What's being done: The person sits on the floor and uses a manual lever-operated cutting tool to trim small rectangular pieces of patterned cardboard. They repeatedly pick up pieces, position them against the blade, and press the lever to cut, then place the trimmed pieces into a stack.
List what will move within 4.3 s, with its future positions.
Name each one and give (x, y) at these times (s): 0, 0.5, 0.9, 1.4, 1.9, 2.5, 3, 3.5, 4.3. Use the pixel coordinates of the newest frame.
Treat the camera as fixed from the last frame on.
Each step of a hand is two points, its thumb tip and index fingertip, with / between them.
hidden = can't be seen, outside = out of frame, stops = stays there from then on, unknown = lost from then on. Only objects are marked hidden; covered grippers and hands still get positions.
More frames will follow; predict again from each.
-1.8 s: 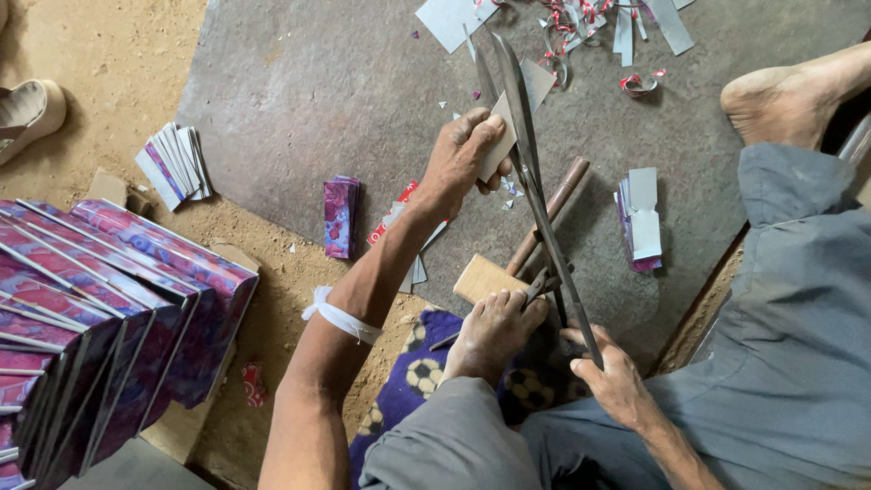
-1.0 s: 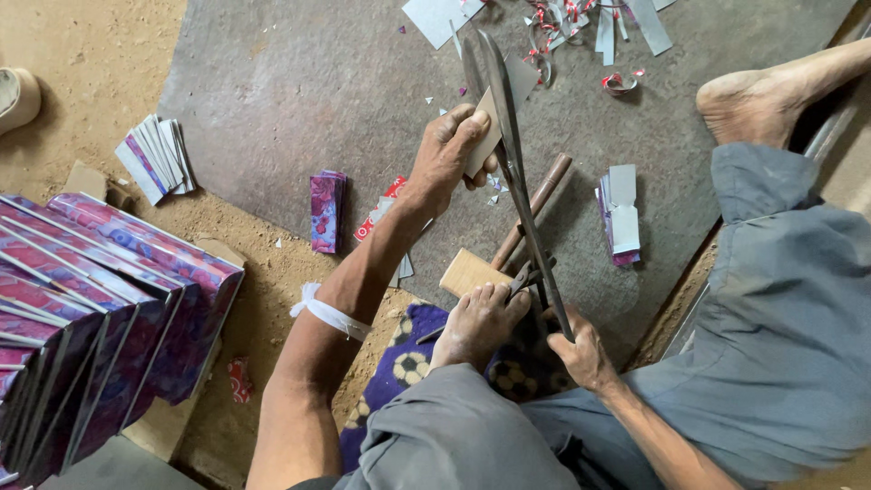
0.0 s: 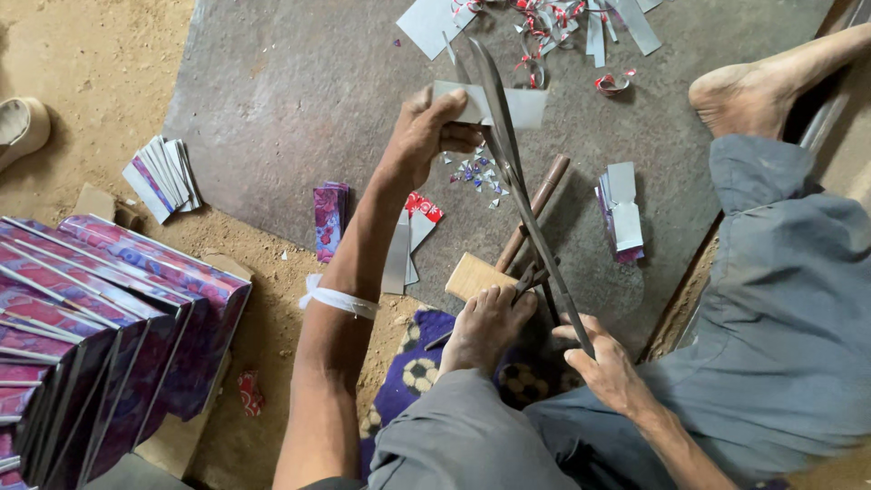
bunch of grey-backed cardboard strips: (490, 106) (496, 122) (498, 123) (501, 122) (498, 120) (412, 54) (562, 222) (543, 314) (453, 40)
left hand: (451, 94)/(464, 100) (464, 113)/(473, 119) (463, 111)/(472, 115) (467, 104)/(477, 107) (460, 113)/(471, 107) (375, 92)/(387, 80) (542, 277)/(533, 240) (549, 306)/(545, 308) (434, 45)/(454, 60)
right hand: (572, 355)/(559, 332) (572, 354)/(562, 328) (571, 356)/(557, 328) (565, 343)/(556, 306) (560, 338)/(550, 315) (550, 314)/(567, 280) (553, 231)/(561, 214) (579, 326)/(569, 308) (563, 334)/(561, 304)

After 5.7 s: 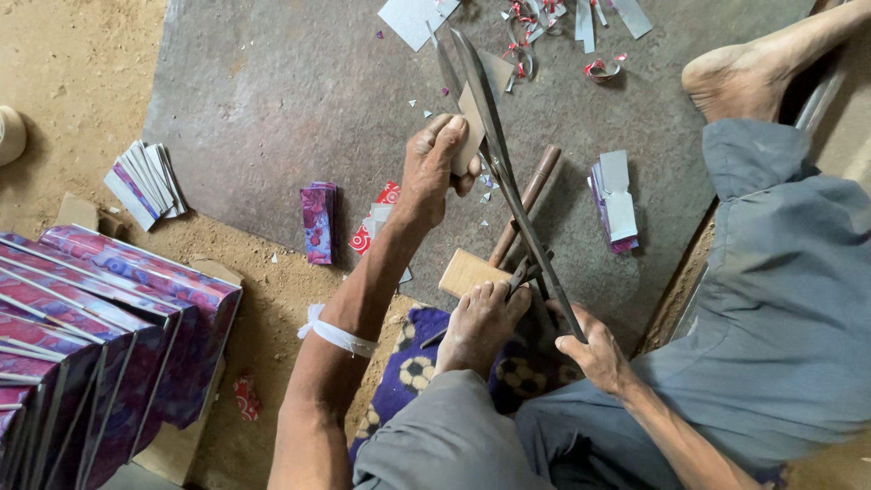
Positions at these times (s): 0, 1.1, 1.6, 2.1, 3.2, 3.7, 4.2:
bunch of grey-backed cardboard strips: (480, 112) (473, 123) (477, 104) (482, 112) (460, 83) (525, 264) (632, 191)
left hand: (458, 120)/(475, 133) (448, 133)/(464, 133) (439, 92)/(450, 101) (449, 96)/(457, 102) (421, 104)/(434, 99) (504, 245)/(511, 256) (503, 261)/(481, 234)
right hand: (563, 341)/(554, 302) (558, 325)/(550, 297) (566, 344)/(554, 322) (564, 341)/(555, 302) (560, 335)/(553, 298) (557, 318)/(579, 287) (609, 219)/(633, 198)

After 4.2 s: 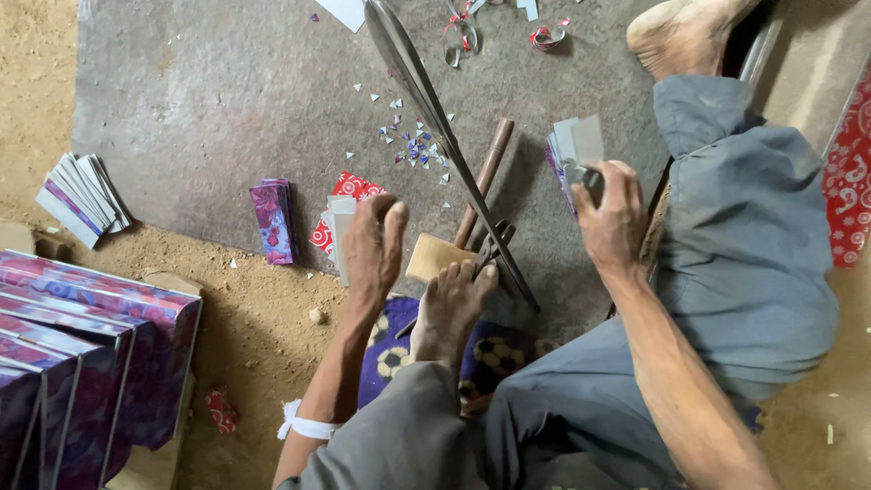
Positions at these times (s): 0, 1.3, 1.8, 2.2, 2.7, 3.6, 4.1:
bunch of grey-backed cardboard strips: (344, 234) (434, 283) (453, 269) (452, 269) (444, 256) (459, 264) (442, 259)
purple patterned cardboard strip: (272, 223) (272, 223) (266, 220) (309, 227) (415, 248) (447, 257) (428, 252)
purple patterned cardboard strip: hidden hidden hidden (266, 214) (266, 214) (272, 211) (365, 228)
left hand: (465, 241)/(441, 216) (390, 224)/(394, 217) (278, 219)/(256, 218) (312, 216)/(310, 211) (423, 235)/(435, 234) (294, 225)/(263, 222) (359, 233)/(373, 216)
right hand: (568, 189)/(589, 165) (448, 281)/(442, 269) (465, 272)/(464, 267) (467, 275)/(461, 262) (462, 260)/(461, 229) (468, 270)/(469, 264) (455, 267)/(452, 236)

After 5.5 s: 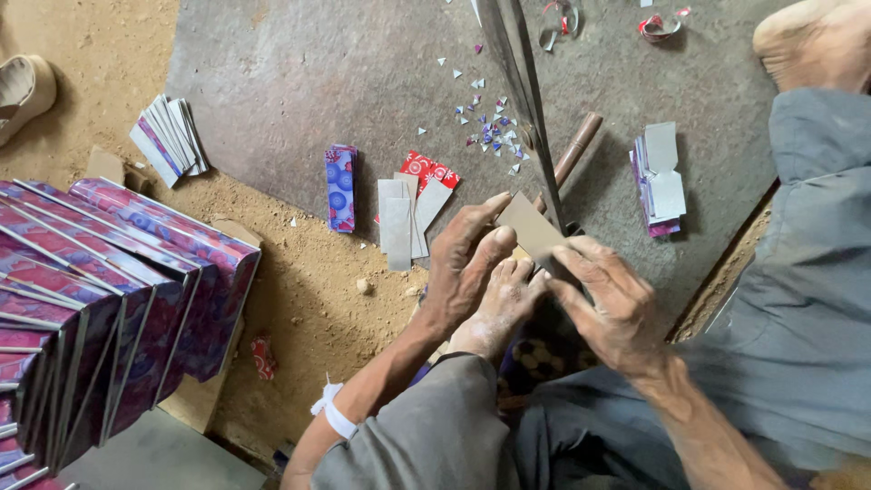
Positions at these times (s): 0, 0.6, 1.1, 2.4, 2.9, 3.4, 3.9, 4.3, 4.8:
large metal lever shears: (540, 143) (540, 143) (543, 155) (542, 161) (543, 156) (543, 157) (543, 166) (544, 162) (541, 157)
bunch of grey-backed cardboard strips: (542, 242) (547, 221) outside (516, 67) (513, 66) (515, 66) (498, 31) (519, 73) (520, 72)
left hand: (505, 233)/(504, 199) (527, 225)/(531, 232) outside (492, 75)/(507, 93) (490, 77)/(506, 93) (487, 76)/(505, 89) (454, 34)/(475, 40) (482, 50)/(493, 64) (484, 50)/(495, 61)
right hand: (550, 284)/(560, 246) (602, 283)/(640, 222) (578, 300)/(577, 272) (585, 329)/(577, 289) (582, 320)/(574, 285) (581, 313)/(572, 289) (596, 338)/(584, 308) (592, 334)/(584, 303) (588, 329)/(577, 287)

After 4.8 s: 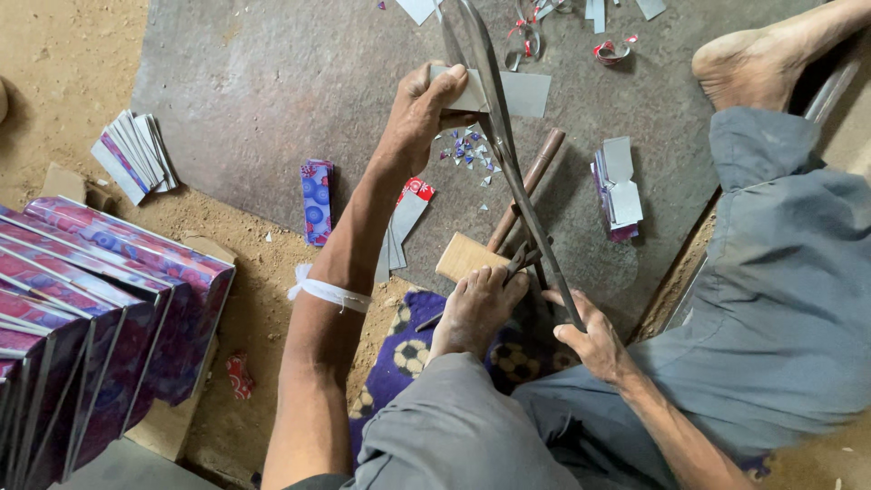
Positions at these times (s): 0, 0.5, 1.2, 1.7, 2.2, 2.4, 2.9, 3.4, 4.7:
bunch of grey-backed cardboard strips: (490, 91) (490, 88) (397, 31) (421, 215) (394, 181) (440, 196) (492, 278) (532, 319) (485, 90)
left hand: (455, 71)/(466, 81) (455, 65)/(465, 74) (356, 68)/(378, 60) (426, 211)/(421, 222) (390, 202)/(389, 208) (440, 235)/(427, 226) (476, 251)/(473, 238) (529, 318)/(533, 302) (465, 92)/(476, 117)
right hand: (561, 331)/(550, 292) (553, 321)/(542, 298) (543, 295)/(560, 263) (442, 233)/(451, 229) (453, 181)/(459, 200) (445, 214)/(446, 203) (491, 300)/(492, 270) (563, 343)/(546, 319) (565, 334)/(554, 296)

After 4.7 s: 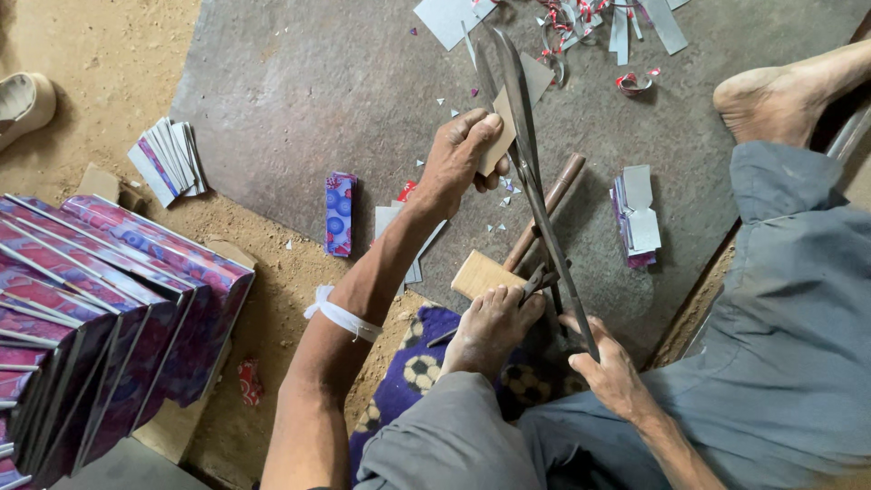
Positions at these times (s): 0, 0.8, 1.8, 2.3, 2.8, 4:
bunch of grey-backed cardboard strips: (512, 114) (512, 112) (499, 89) (513, 115) (515, 111) (451, 40)
left hand: (493, 116)/(501, 139) (493, 116)/(503, 134) (472, 77)/(488, 93) (481, 96)/(490, 104) (485, 90)/(492, 95) (413, 62)/(435, 61)
right hand: (578, 358)/(568, 319) (569, 338)/(560, 321) (579, 358)/(568, 335) (575, 351)/(564, 321) (565, 342)/(554, 310) (571, 343)/(571, 302)

